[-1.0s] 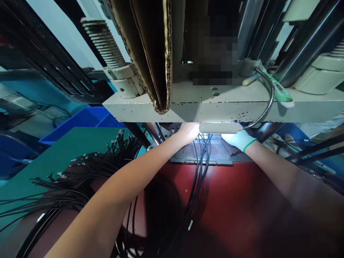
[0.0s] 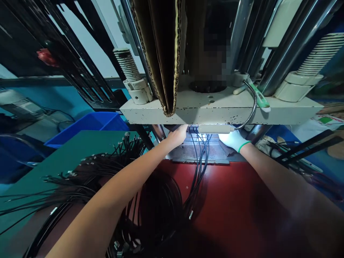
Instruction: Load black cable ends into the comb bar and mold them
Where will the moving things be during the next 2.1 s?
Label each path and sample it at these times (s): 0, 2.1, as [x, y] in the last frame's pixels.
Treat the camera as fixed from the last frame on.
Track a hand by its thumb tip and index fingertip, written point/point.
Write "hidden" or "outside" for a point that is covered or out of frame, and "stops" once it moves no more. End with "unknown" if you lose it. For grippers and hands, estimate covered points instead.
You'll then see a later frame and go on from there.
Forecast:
left hand: [185, 130]/[191, 126] [186, 150]/[183, 152]

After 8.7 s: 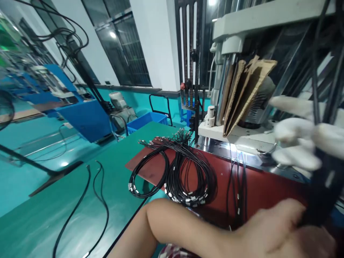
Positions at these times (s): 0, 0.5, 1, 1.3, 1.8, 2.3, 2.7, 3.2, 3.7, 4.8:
metal comb bar: hidden hidden hidden [235, 163] [213, 158] [236, 172] stops
bundle of black cables with metal ends: [322, 183] [304, 229] [274, 215] [268, 213] [281, 228] [275, 226] [273, 236] [270, 233] [268, 226] [270, 233]

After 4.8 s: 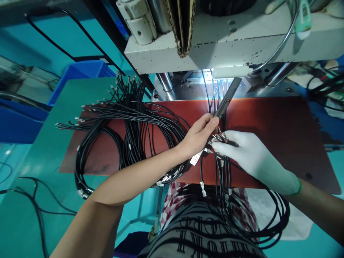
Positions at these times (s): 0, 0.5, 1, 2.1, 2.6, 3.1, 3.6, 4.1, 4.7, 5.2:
metal comb bar: [217, 120] [219, 120] [222, 120] [224, 122] [222, 121] [223, 123] [224, 124] [226, 125] [225, 127] [227, 130]
bundle of black cables with metal ends: [274, 197] [277, 196] [279, 198] [287, 197] [285, 193] [295, 194] [294, 193] [295, 191] [295, 193] [292, 194]
left hand: [219, 117]/[214, 130] [224, 117]/[217, 131] [227, 122]/[215, 132] [229, 123]/[218, 134] [227, 121]/[215, 132] [228, 122]/[217, 133] [231, 126]/[218, 135] [228, 126]/[218, 136] [230, 126]/[220, 136] [232, 130]/[218, 139]
right hand: [213, 143]/[221, 152] [219, 141]/[227, 148] [215, 141]/[218, 147] [222, 136]/[232, 147] [241, 129]/[240, 130] [238, 125]/[236, 136] [233, 129]/[235, 143] [250, 125]/[244, 137] [239, 126]/[250, 140] [243, 133]/[239, 130]

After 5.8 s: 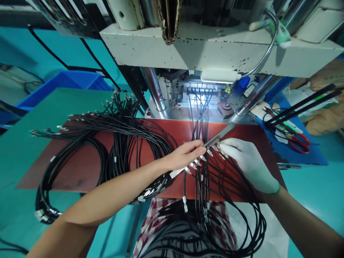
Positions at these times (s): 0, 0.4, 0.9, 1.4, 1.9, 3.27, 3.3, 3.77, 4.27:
bundle of black cables with metal ends: [250, 201] [248, 201] [241, 209] [239, 201] [240, 203] [229, 224] [229, 224] [228, 222] [231, 225]
right hand: [220, 145]/[219, 153] [218, 146]/[217, 151] [213, 155]/[213, 155] [223, 150]/[224, 147] [221, 147]/[223, 150] [197, 170]/[203, 172] [197, 169]/[203, 172] [197, 164]/[202, 171] [197, 166]/[201, 168]

